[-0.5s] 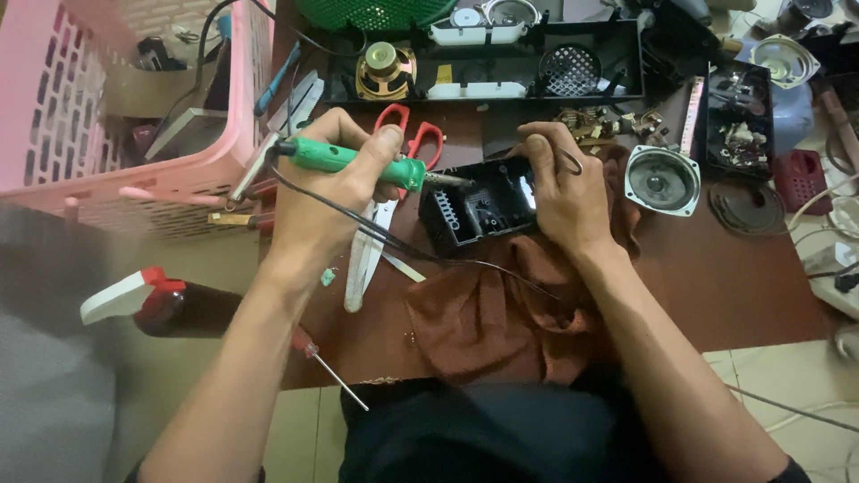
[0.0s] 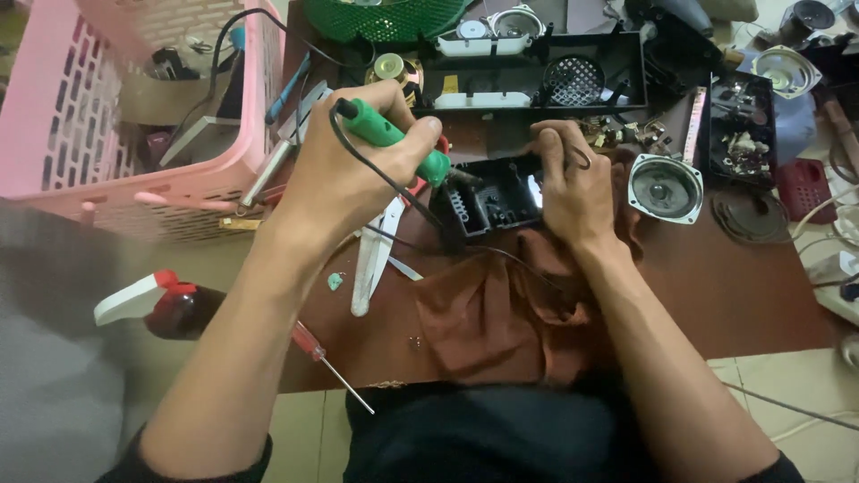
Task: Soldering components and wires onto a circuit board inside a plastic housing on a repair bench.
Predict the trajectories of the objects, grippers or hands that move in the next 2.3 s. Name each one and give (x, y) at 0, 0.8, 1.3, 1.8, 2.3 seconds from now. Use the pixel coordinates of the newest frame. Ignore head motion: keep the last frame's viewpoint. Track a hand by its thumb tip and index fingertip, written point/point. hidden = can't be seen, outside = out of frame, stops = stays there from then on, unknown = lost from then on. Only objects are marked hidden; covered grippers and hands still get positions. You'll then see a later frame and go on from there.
green-handled soldering iron: (401, 144) (427, 116) (409, 125) (390, 132) (414, 108)
left hand: (431, 129)/(403, 158) (465, 98)/(440, 119) (437, 106)/(419, 120) (419, 108)/(400, 130) (430, 108)/(425, 115)

